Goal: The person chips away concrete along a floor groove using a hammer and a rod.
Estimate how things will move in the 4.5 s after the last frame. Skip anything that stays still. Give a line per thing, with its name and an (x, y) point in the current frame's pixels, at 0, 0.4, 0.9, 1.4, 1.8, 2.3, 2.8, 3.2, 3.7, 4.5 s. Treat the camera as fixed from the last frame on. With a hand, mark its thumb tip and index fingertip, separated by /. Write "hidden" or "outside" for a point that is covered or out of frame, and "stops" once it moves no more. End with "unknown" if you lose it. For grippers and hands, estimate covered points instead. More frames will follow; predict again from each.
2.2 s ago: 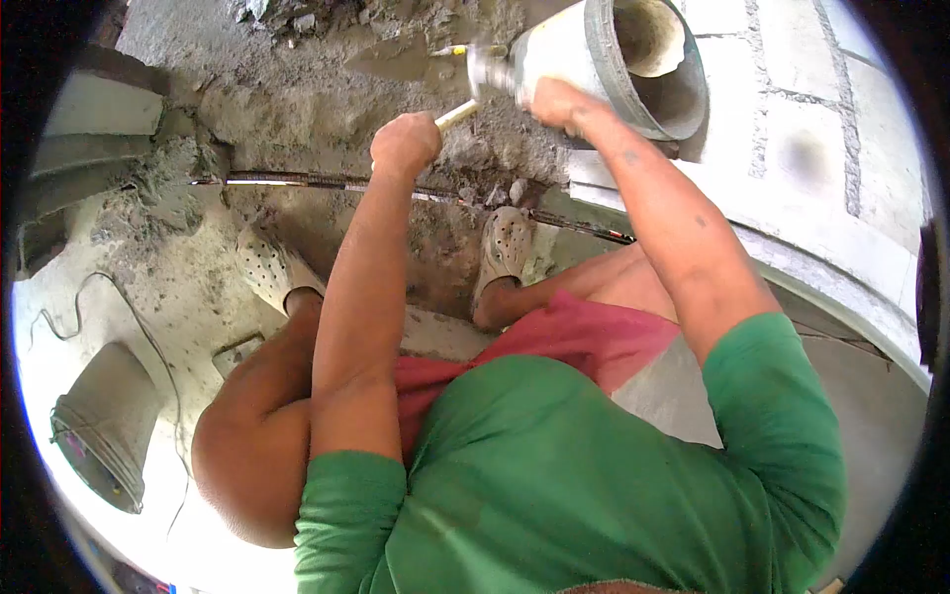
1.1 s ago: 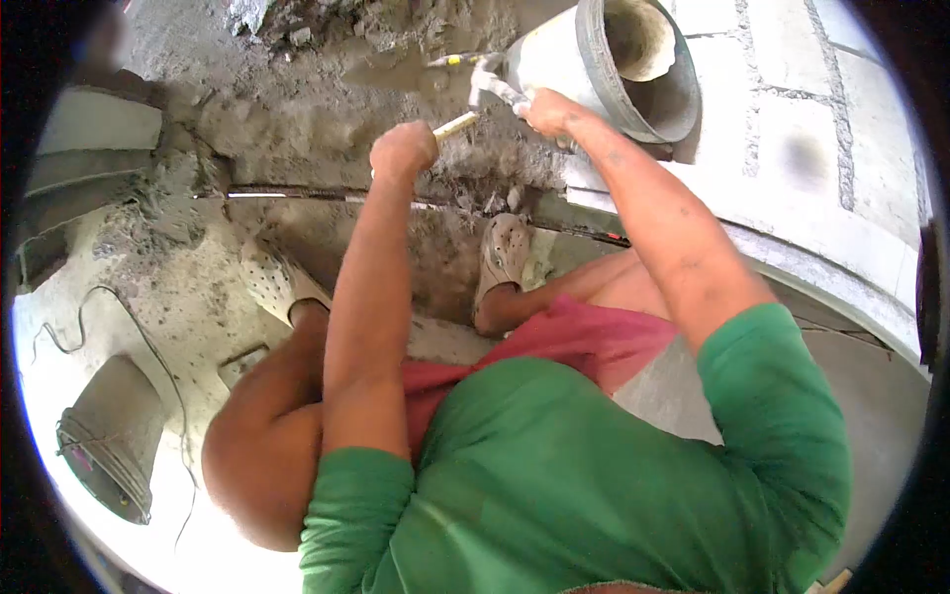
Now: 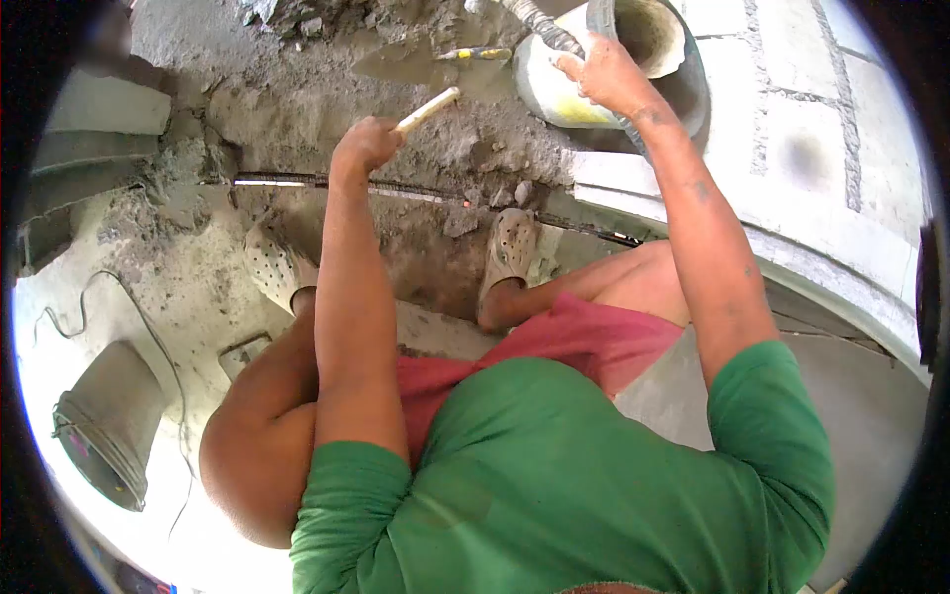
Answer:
claw hammer with wrapped handle: (572, 53) (517, 45) (492, 75) (503, 83) (510, 94) (509, 62) (547, 50) (561, 82) (589, 86) (569, 130)
cream-colored chisel rod: (414, 119) (411, 127) (417, 137) (418, 135) (423, 130) (423, 126) (424, 125) (415, 136) (440, 127) (452, 133)
left hand: (404, 141)/(397, 142) (400, 145)/(398, 143) (406, 154)/(404, 149) (405, 153)/(402, 151) (405, 146)/(402, 145) (405, 139)/(403, 138) (408, 138)/(405, 137) (401, 156)/(402, 156) (420, 133)/(420, 129) (425, 149)/(430, 135)
right hand: (554, 58)/(569, 50) (494, 34)/(503, 10) (489, 86)/(487, 72) (503, 89)/(502, 75) (504, 95)/(509, 85) (515, 63)/(522, 60) (524, 35)/(527, 33) (546, 86)/(561, 86) (567, 66)/(578, 53) (558, 139)/(578, 113)

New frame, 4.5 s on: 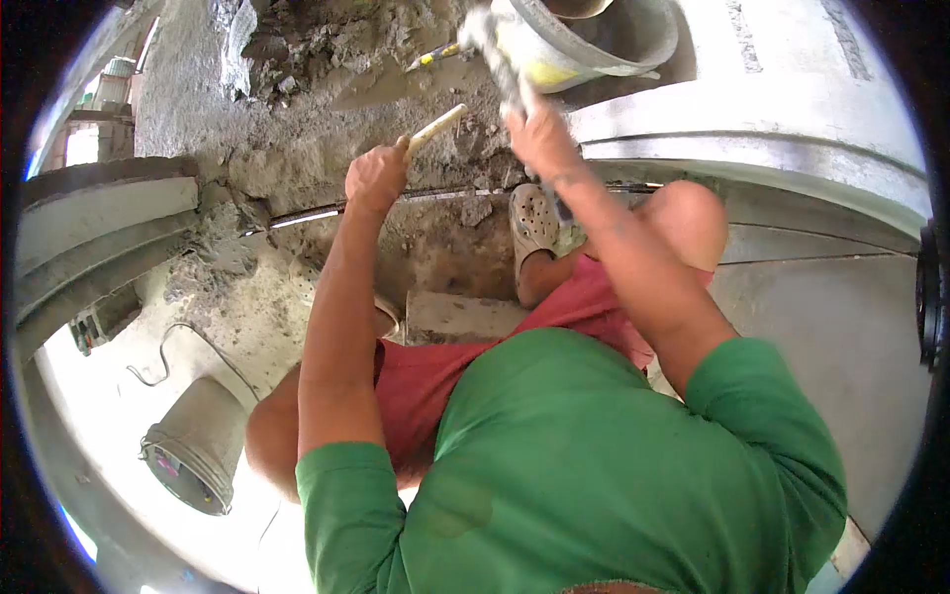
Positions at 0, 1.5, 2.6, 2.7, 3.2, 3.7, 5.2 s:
claw hammer with wrapped handle: (517, 98) (552, 68) (509, 119) (524, 83) (517, 64) (517, 118) (515, 153)
cream-colored chisel rod: (422, 137) (419, 139) (419, 154) (426, 157) stops
left hand: (401, 159)/(404, 144) (401, 156)/(404, 144) (397, 191)/(401, 165) (401, 202)/(405, 171) stops
right hand: (505, 110)/(521, 79) (499, 21)/(511, 12) (510, 132)/(516, 104) (507, 84)/(516, 55) (497, 63)/(509, 28) (508, 123)/(526, 121) (508, 150)/(525, 149)

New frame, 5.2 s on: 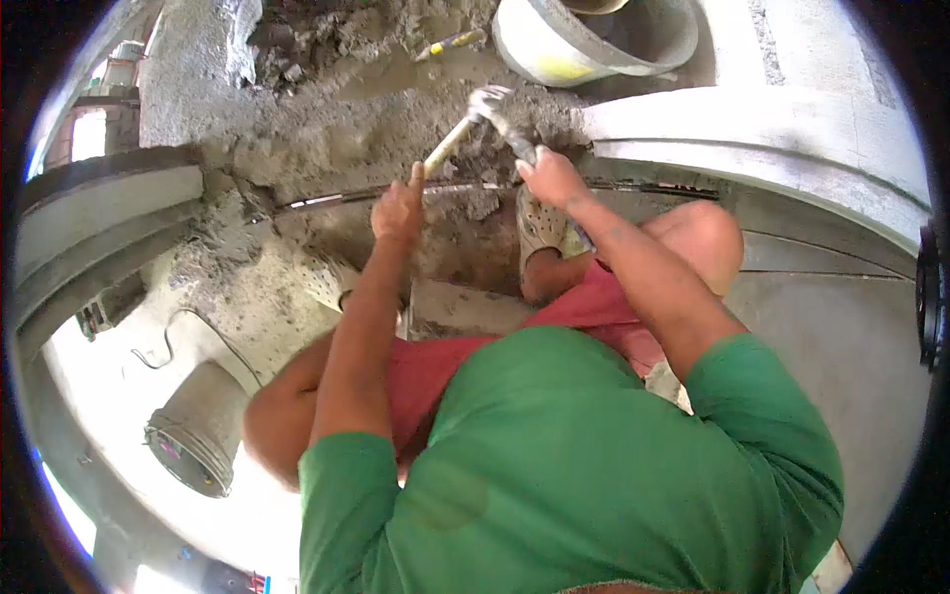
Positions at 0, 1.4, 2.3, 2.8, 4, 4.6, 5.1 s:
claw hammer with wrapped handle: (524, 150) (629, 146) (609, 134) (615, 171) (605, 153) (628, 145) (639, 143)
cream-colored chisel rod: (441, 151) (401, 279) stops
flat gray concrete chunk: (481, 203) (481, 203) (447, 174) (420, 235) hidden hidden hidden
left hand: (410, 196)/(416, 164) (423, 242)/(407, 208) (474, 188)/(473, 167) (434, 210)/(434, 199) (347, 166)/(336, 161) (440, 175)/(441, 168) (536, 166)/(529, 164)
right hand: (517, 148)/(534, 146) (621, 149)/(616, 162) (608, 137)/(607, 164) (604, 176)/(609, 193) (594, 155)/(592, 170) (618, 148)/(616, 164) (629, 146)/(629, 164)

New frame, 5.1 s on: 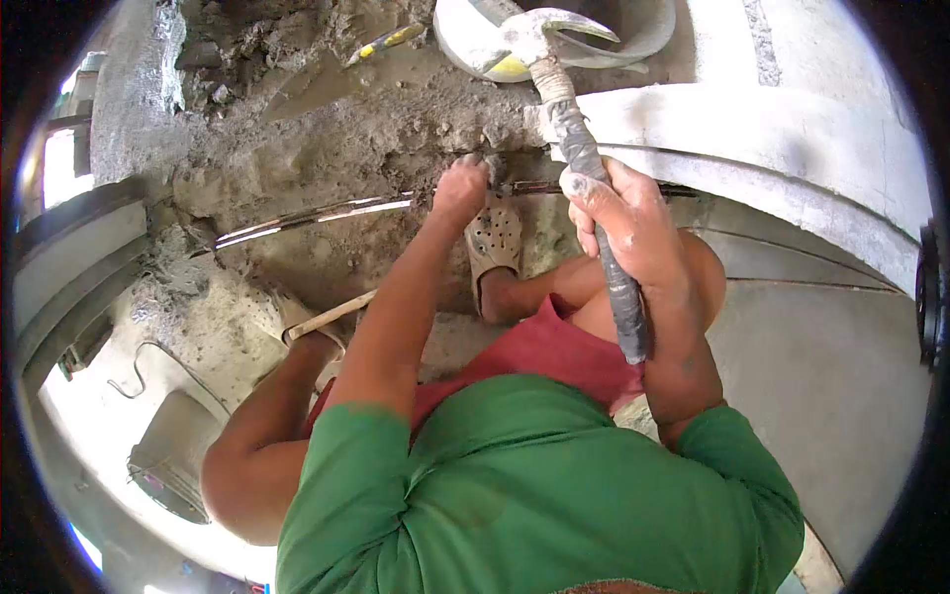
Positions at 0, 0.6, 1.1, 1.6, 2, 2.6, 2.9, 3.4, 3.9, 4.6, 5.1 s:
claw hammer with wrapped handle: (588, 172) (549, 155) (556, 167) (576, 179) (595, 185) (577, 183) (582, 181) (545, 165) (516, 151) (303, 137) (340, 105)
cream-colored chisel rod: (335, 312) (335, 312) (335, 312) (335, 312) (357, 304) (444, 211) (293, 229) (413, 152) (381, 166) (391, 183) (388, 178)
left hand: (482, 178)/(474, 175) (466, 194)/(469, 187) (459, 183)/(468, 167) (115, 151)/(76, 144) (349, 319)/(337, 309) (431, 220)/(430, 205) (295, 254)/(284, 244) (409, 171)/(400, 173) (390, 191)/(394, 198) (400, 203)/(397, 209) (396, 195)/(395, 201)
right hand: (574, 179)/(575, 199) (541, 181)/(542, 189) (544, 180)/(543, 192) (564, 190)/(559, 206) (577, 196)/(569, 200) (563, 189)/(564, 202) (567, 197)/(569, 208) (532, 185)/(540, 188) (505, 160)/(519, 164) (287, 154)/(273, 91) (339, 123)/(340, 99)

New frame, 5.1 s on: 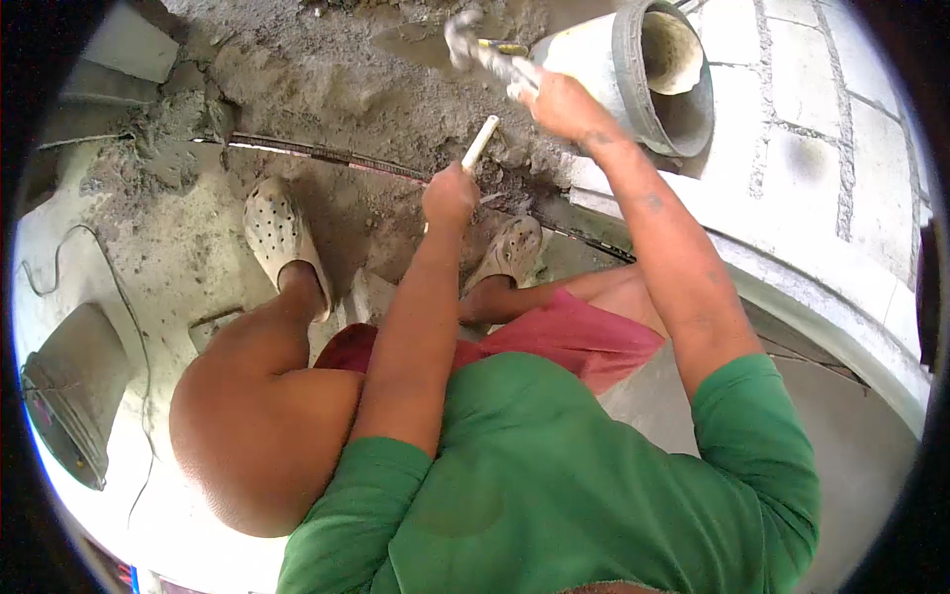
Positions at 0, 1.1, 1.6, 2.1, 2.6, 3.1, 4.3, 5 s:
claw hammer with wrapped handle: (520, 77) (566, 116) (532, 109) (538, 145) (555, 19) outside (599, 99) (562, 137)
cream-colored chisel rod: (472, 156) (477, 160) (480, 161) (481, 170) (483, 167) (483, 165) (484, 157) (497, 155)
left hand: (469, 173)/(460, 179) (474, 187)/(462, 190) (479, 187)/(463, 183) (475, 192)/(466, 192) (484, 189)/(473, 190) (483, 188)/(471, 192) (486, 179)/(476, 181) (494, 175)/(484, 177)
right hand: (515, 90)/(516, 72) (571, 124)/(577, 109) (535, 120)/(544, 112) (535, 141)/(547, 136) (538, 26)/(556, 10) outside (593, 104)/(599, 98) (559, 141)/(570, 126)

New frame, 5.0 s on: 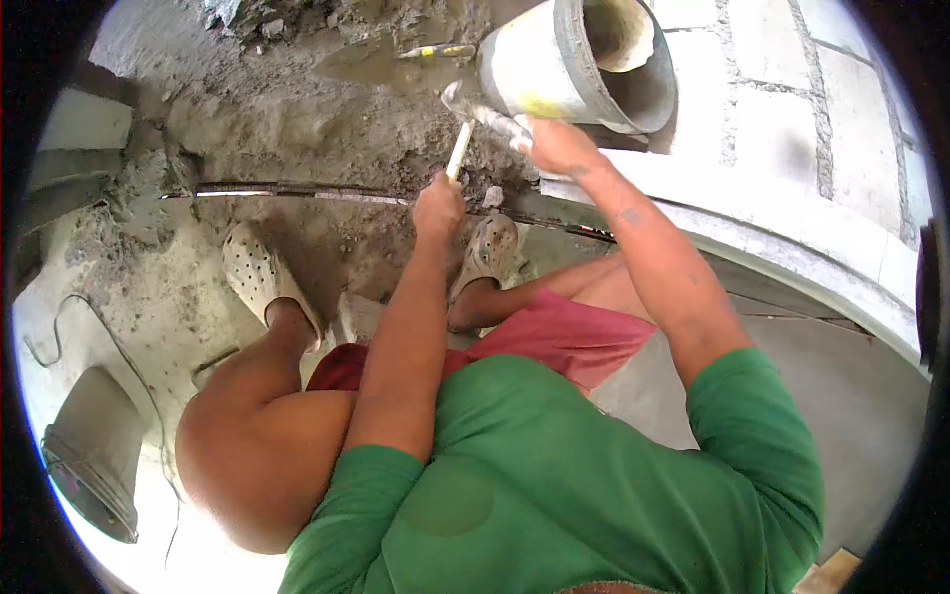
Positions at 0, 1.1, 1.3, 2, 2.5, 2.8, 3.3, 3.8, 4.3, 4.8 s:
claw hammer with wrapped handle: (515, 135) (556, 58) (524, 109) (516, 128) (518, 140) (517, 61) (553, 74) (525, 137) (544, 155) (536, 154)
cream-colored chisel rod: (456, 162) (462, 168) (463, 165) (464, 162) (467, 168) (457, 162) (472, 172) (478, 178) stops
left hand: (456, 183)/(447, 186) (463, 193)/(451, 190) (463, 191)/(452, 190) (457, 184)/(451, 186) (464, 195)/(456, 196) (456, 193)/(446, 194) (471, 197)/(460, 195) (473, 206)/(463, 202) stops
right hand: (512, 141)/(522, 123) (538, 70)/(550, 41) (524, 130)/(538, 110) (519, 138)/(529, 122) (515, 139)/(525, 123) (499, 78)/(521, 70) (537, 75)/(552, 73) (523, 138)/(538, 133) (538, 161)/(559, 161) (535, 163)/(554, 157)

